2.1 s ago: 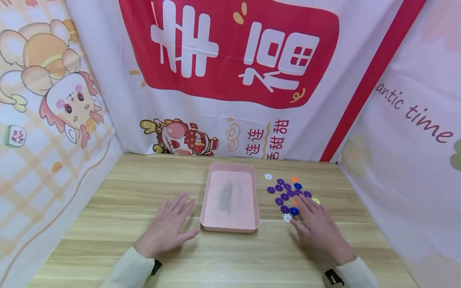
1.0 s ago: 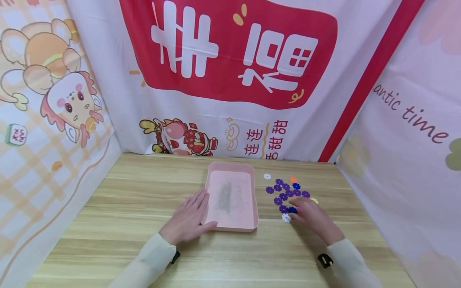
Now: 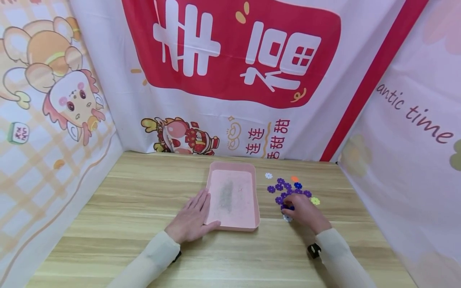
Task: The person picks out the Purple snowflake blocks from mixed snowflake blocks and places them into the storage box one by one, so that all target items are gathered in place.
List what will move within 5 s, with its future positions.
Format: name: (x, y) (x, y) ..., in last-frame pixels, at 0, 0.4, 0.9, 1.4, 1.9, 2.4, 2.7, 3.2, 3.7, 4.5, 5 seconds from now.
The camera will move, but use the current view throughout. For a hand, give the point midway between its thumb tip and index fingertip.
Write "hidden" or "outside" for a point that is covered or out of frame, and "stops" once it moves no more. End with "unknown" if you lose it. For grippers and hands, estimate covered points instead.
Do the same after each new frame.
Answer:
purple snowflake block: (285, 208) (285, 208) (285, 208) (286, 210) (278, 198) (256, 194) (239, 197) (220, 205) (218, 212) stops
right hand: (278, 208) (278, 207) (280, 208) (282, 206) (276, 196) (254, 192) (237, 195) (219, 203) (216, 210) (216, 210) (233, 195)

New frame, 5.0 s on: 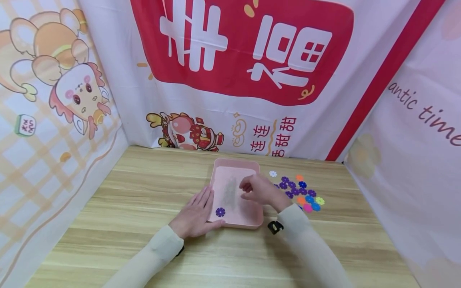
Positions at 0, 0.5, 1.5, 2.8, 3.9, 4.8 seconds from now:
purple snowflake block: (283, 199) (283, 199) (283, 199) (278, 190) (225, 188) (222, 198)
right hand: (237, 193) (267, 186) (277, 200) (275, 188) (224, 184) (220, 194)

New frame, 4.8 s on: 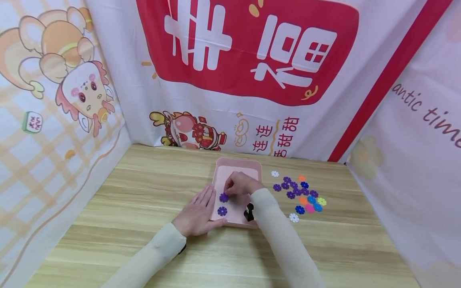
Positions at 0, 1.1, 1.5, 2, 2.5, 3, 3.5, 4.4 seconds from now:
purple snowflake block: (277, 187) (277, 187) (277, 187) (277, 186) (276, 186) (278, 188) (277, 183) (250, 173)
right hand: (222, 193) (246, 177) (270, 179) (271, 185) (271, 185) (273, 187) (273, 181) (246, 172)

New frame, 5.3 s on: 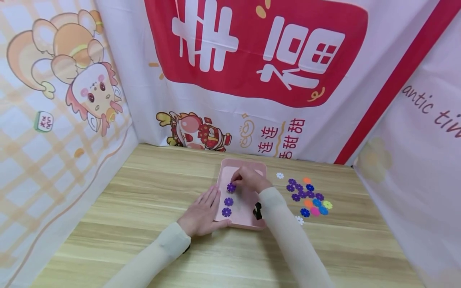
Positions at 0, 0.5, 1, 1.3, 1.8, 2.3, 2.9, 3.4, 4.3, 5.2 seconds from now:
purple snowflake block: (296, 198) (296, 198) (296, 198) (296, 198) (296, 198) (296, 198) (296, 198) (296, 197) (297, 197) (281, 176)
right hand: (228, 183) (227, 186) (227, 187) (229, 184) (248, 174) (279, 181) (292, 194) (289, 197) (292, 196) (278, 175)

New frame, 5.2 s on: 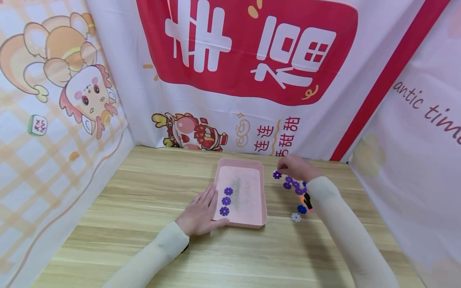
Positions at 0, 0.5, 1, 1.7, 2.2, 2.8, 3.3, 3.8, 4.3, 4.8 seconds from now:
purple snowflake block: (277, 174) (255, 172) (234, 177) (230, 181) stops
right hand: (274, 173) (253, 170) (233, 174) (229, 179) (229, 179) (234, 175) (257, 171) (278, 179) (279, 185) (281, 186)

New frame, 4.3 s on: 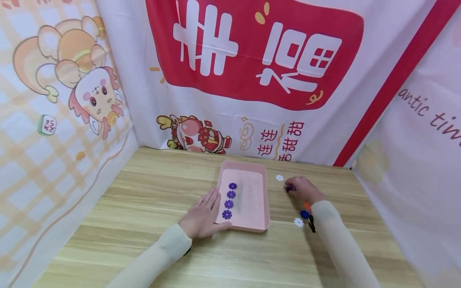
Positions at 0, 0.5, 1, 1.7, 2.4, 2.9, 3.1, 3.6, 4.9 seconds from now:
purple snowflake block: (289, 189) (290, 189) (290, 189) (293, 192) (284, 177) (260, 172) (250, 172) (236, 175) (234, 178)
right hand: (283, 189) (284, 190) (283, 190) (288, 190) (282, 176) (258, 170) (248, 170) (236, 174) (245, 168)

